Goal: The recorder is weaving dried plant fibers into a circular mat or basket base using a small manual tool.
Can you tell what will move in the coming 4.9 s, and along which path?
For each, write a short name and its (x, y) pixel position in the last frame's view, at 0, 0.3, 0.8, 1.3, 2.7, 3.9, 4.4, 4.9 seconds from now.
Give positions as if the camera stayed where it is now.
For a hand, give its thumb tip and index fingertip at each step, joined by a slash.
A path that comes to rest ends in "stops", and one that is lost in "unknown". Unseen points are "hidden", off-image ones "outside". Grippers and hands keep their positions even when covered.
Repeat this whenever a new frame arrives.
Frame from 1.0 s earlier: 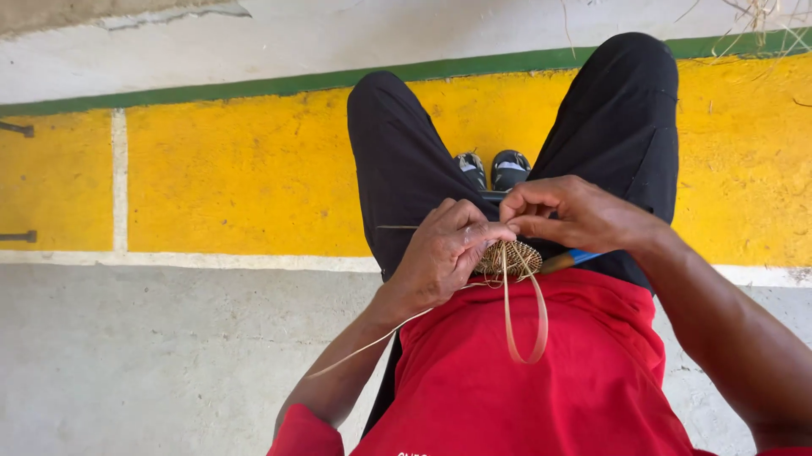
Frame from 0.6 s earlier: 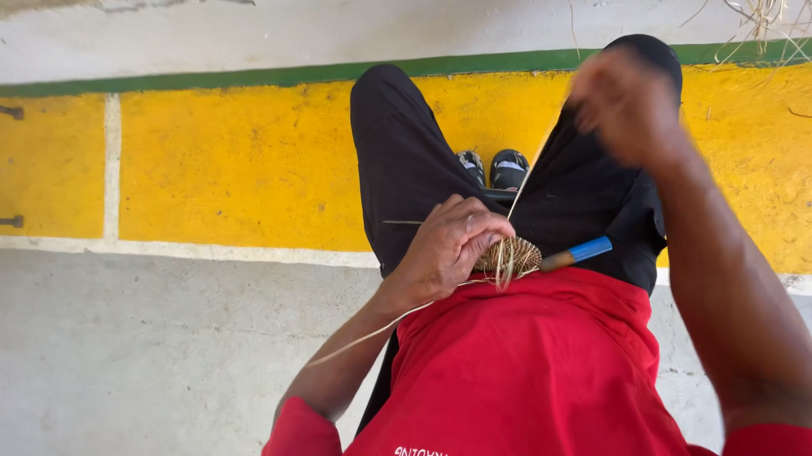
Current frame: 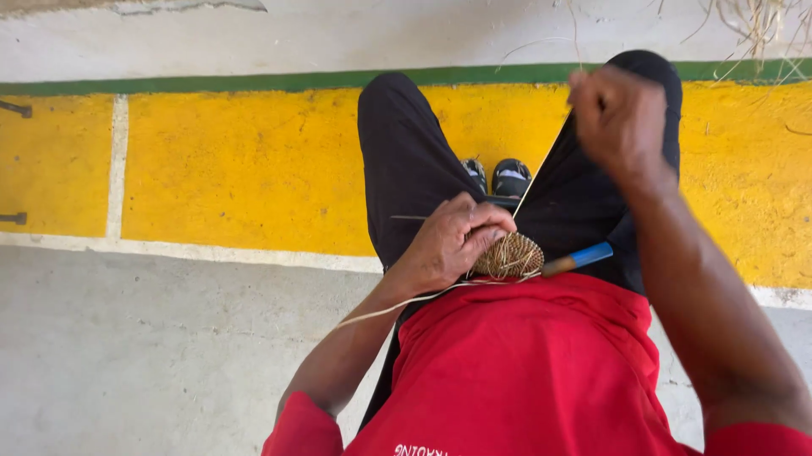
thin dried fiber weaving strand: (543, 162) (523, 196) (536, 166) (566, 114) (578, 365) (618, 362) (624, 368) (601, 361)
left hand: (505, 237)/(512, 230) (505, 231)/(511, 223) (502, 227)/(509, 221) (500, 225)/(510, 219) (497, 269)/(512, 246) (487, 266)/(473, 257) (501, 269)/(464, 268) (499, 275)/(495, 258)
right hand: (563, 106)/(570, 118) (519, 192)/(523, 195) (561, 114)/(568, 131) (546, 220)/(556, 197) (525, 278)/(531, 256) (534, 285)/(521, 269) (532, 279)/(522, 266) (537, 284)/(538, 222)

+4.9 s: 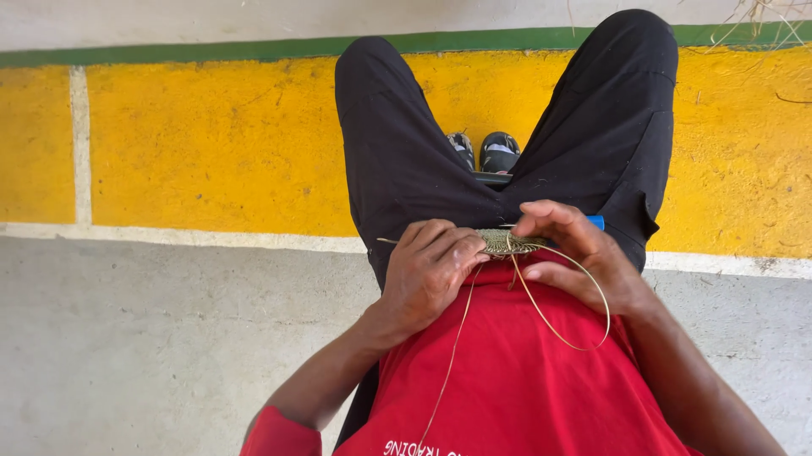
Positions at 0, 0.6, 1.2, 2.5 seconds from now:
thin dried fiber weaving strand: (594, 347) (583, 353) (557, 129) (495, 167)
left hand: (487, 260)/(483, 242) (484, 238)/(483, 229) (496, 238)/(497, 231) (493, 220)/(507, 210)
right hand: (528, 268)/(528, 202) (520, 240)/(508, 230) (629, 97)/(625, 100) (518, 165)/(540, 178)

